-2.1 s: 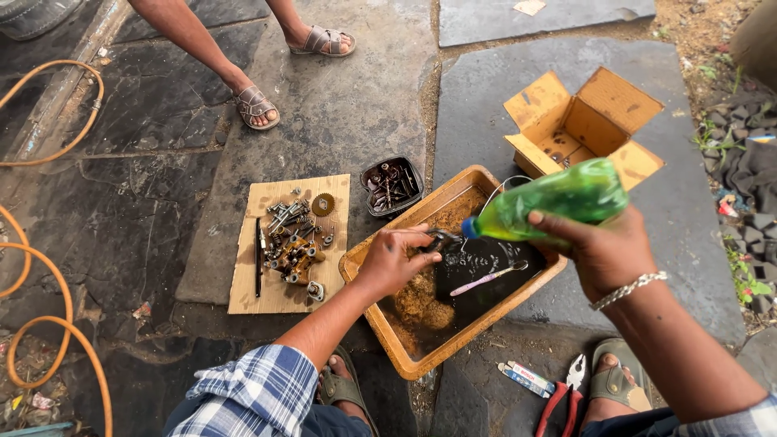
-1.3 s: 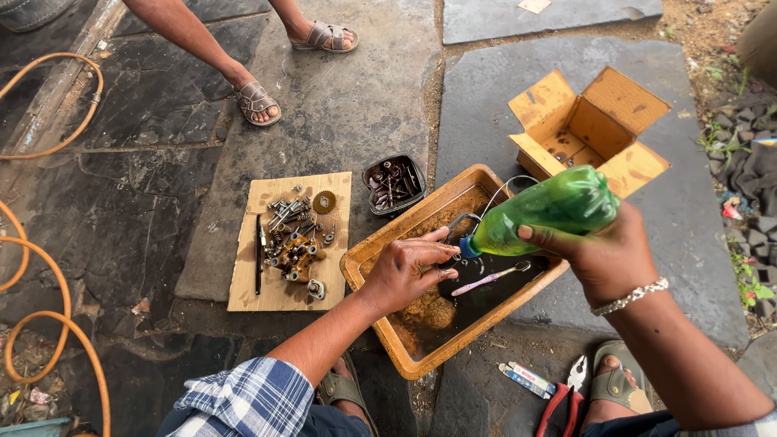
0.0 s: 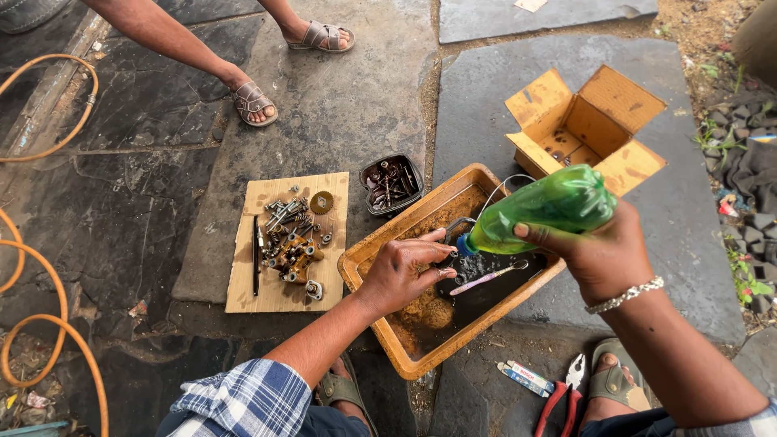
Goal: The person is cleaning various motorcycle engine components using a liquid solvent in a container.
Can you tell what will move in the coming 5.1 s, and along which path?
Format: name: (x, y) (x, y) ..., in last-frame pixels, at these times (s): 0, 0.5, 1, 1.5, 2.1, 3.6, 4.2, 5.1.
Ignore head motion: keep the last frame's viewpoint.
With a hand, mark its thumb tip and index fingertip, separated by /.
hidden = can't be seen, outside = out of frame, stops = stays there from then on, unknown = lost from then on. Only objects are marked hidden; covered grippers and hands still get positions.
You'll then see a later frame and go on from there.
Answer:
green plastic bottle with blue cap: (539, 211) (538, 212) (539, 211) (589, 193) (608, 188) (623, 164) (620, 172) (530, 254)
bent metal oil pipe: (449, 231) (449, 233) (452, 222) (412, 248) (408, 260) (455, 230) (410, 253) (426, 266)
left hand: (451, 276)/(447, 260) (453, 275)/(443, 259) (453, 273)/(450, 259) (424, 241)/(417, 255) (390, 267)/(391, 272) (464, 250)/(437, 241) (392, 227)/(402, 242) (375, 227)/(395, 239)
right hand: (523, 233)/(534, 201) (521, 234)/(531, 204) (524, 233)/(534, 201) (580, 197)/(592, 173) (599, 193)/(614, 166) (608, 176)/(624, 151) (608, 184)/(626, 154) (516, 276)/(533, 243)

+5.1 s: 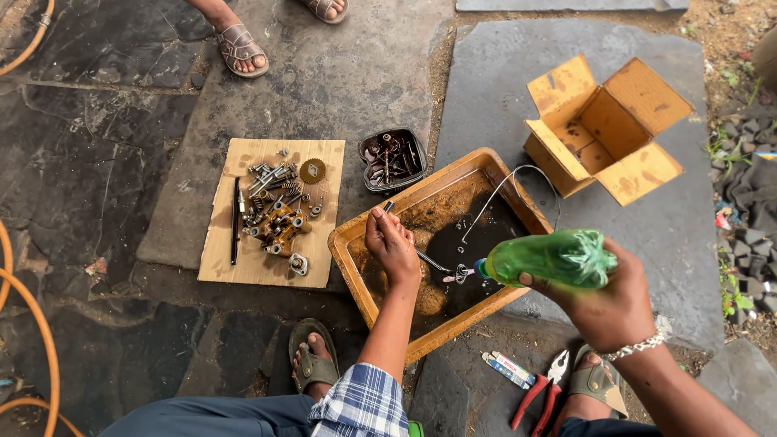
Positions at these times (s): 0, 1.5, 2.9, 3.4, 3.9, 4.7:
green plastic bottle with blue cap: (546, 260) (542, 265) (537, 274) (532, 278) (529, 281) (524, 282)
bent metal oil pipe: (425, 257) (427, 263) (432, 280) stops
left hand: (374, 210)/(393, 226) (374, 224)/(397, 237) (392, 237)/(411, 248) stops
right hand: (529, 282)/(549, 248) (526, 287)/(546, 254) (519, 301)/(534, 259) (510, 304)/(526, 263) (509, 306)/(524, 266) (505, 305)/(520, 268)

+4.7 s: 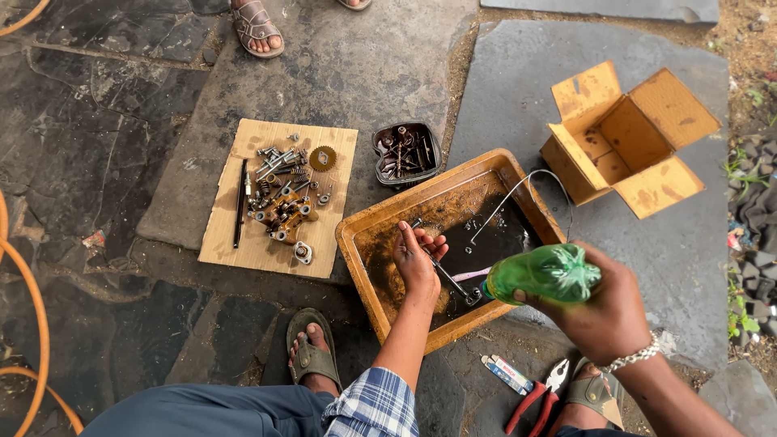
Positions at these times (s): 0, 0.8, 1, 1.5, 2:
green plastic bottle with blue cap: (540, 274) (538, 273) (542, 267) (605, 231) (643, 201)
bent metal oil pipe: (442, 268) (442, 269) (443, 274) (451, 269) (410, 238)
left hand: (402, 223)/(421, 235) (402, 227)/(421, 237) (406, 240)/(425, 246) (432, 258)/(437, 258) (403, 215)/(413, 222)
right hand: (519, 296)/(536, 260) (517, 297)/(533, 259) (524, 290)/(542, 250) (584, 250)/(601, 220) (628, 220)/(643, 186)

